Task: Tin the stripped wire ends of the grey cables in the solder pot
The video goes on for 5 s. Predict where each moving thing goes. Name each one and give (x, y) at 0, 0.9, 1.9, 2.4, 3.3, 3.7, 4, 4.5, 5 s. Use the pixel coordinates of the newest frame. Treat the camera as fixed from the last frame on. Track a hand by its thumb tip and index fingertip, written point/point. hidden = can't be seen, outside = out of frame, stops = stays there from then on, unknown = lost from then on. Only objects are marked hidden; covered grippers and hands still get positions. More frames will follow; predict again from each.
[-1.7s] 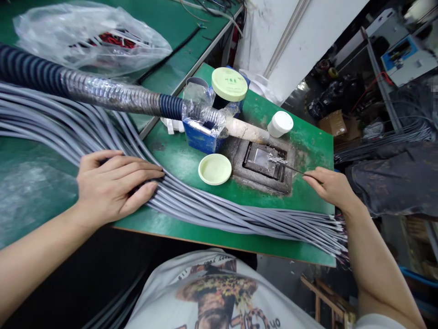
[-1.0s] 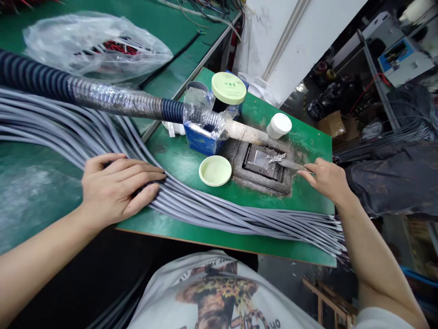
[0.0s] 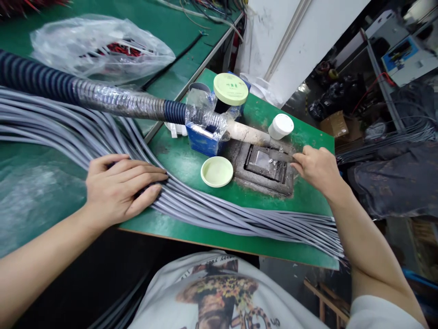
flat metal scraper: (286, 157) (296, 163) (296, 166) (290, 169) (287, 163) (286, 161) (289, 162) stops
right hand: (293, 163)/(298, 162) (303, 169)/(309, 167) (303, 173)/(308, 173) (299, 175)/(302, 176) (294, 170)/(300, 167) (295, 167)/(301, 167) (300, 167)/(306, 167) (303, 167)/(307, 165) (304, 167)/(307, 164)

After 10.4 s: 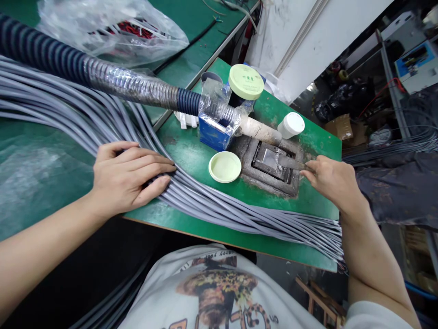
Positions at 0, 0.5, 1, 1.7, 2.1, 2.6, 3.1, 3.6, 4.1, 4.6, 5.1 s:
flat metal scraper: (294, 164) (294, 165) (300, 165) (297, 156) (295, 157) (296, 166) (294, 155) (315, 163) (309, 164) (285, 160) (290, 158)
right hand: (304, 172)/(311, 172) (305, 172)/(313, 173) (310, 172)/(316, 172) (307, 166)/(312, 165) (306, 165)/(311, 167) (308, 174)/(314, 176) (301, 162)/(305, 166) (326, 172)/(324, 170) (326, 163)/(319, 162) (292, 163)/(288, 161) (298, 160)/(294, 159)

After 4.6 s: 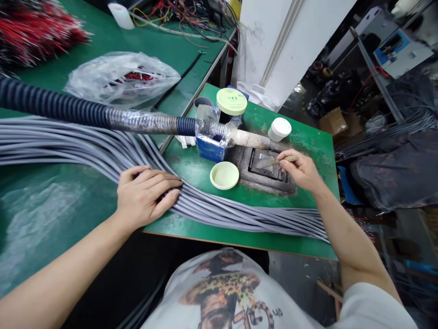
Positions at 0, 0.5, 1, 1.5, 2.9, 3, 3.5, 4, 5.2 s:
right hand: (282, 162)/(278, 161) (287, 158)/(283, 159) (289, 157)/(286, 158) (283, 159)/(280, 159) (283, 152)/(281, 152) (281, 152)/(279, 151) (283, 151)/(281, 152) (286, 150)/(287, 154) (283, 155)/(284, 159)

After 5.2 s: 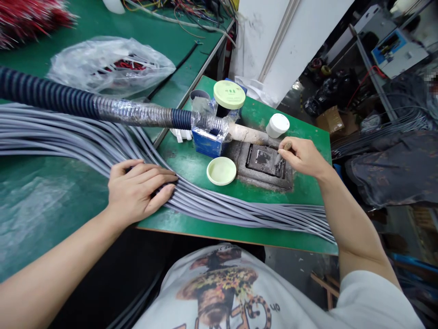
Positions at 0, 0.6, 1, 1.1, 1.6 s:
flat metal scraper: (279, 156) (276, 158) (291, 157) (296, 157) (293, 160)
left hand: (173, 185)/(178, 179) (172, 185)/(178, 179) (171, 184)/(178, 179) (170, 185)/(178, 179) (163, 187)/(177, 180)
right hand: (281, 151)/(282, 155) (279, 154)/(279, 157) (297, 154)/(296, 157) (302, 155)/(301, 157) (298, 156)/(295, 155)

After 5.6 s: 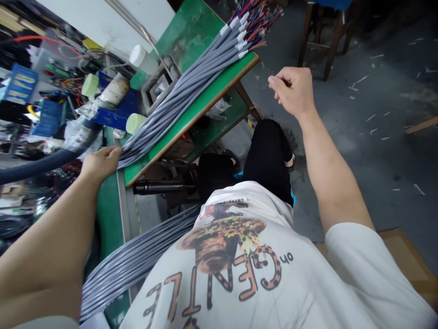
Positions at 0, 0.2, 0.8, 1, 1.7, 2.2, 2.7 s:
flat metal scraper: (272, 82) (273, 88) (255, 114) (246, 125) (134, 32) (178, 95) (213, 146)
right hand: (269, 74)/(271, 90) (268, 81)/(272, 97) (258, 111)/(261, 119) (248, 125)/(251, 129) (147, 47)/(152, 49) unknown

